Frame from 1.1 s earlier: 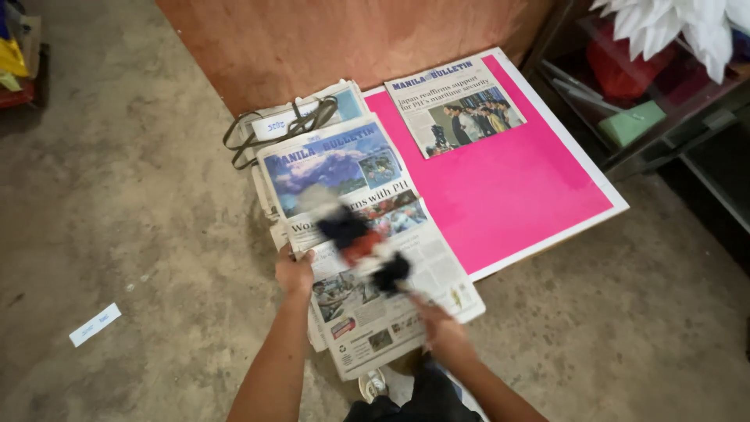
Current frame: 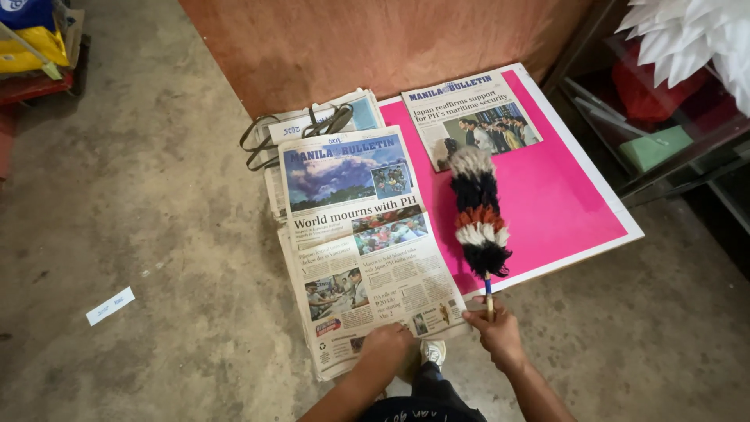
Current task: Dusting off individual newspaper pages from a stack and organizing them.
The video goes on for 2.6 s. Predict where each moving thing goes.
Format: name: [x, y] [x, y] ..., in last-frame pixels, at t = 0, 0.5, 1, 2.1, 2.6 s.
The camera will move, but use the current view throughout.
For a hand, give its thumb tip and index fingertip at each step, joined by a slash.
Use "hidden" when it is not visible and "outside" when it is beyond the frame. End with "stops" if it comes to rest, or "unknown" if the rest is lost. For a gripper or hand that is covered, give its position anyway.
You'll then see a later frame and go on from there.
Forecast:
striped feather duster: [480, 225] [482, 220] [477, 199] [512, 197] [295, 240]
left hand: [410, 349]/[407, 348] [410, 330]/[403, 332] [328, 294]/[317, 292] [191, 351]/[228, 342] [235, 288]/[230, 289]
right hand: [467, 316]/[474, 303] [475, 300]/[474, 301] [468, 291]/[478, 285] [516, 276]/[519, 275] [360, 266]/[348, 255]

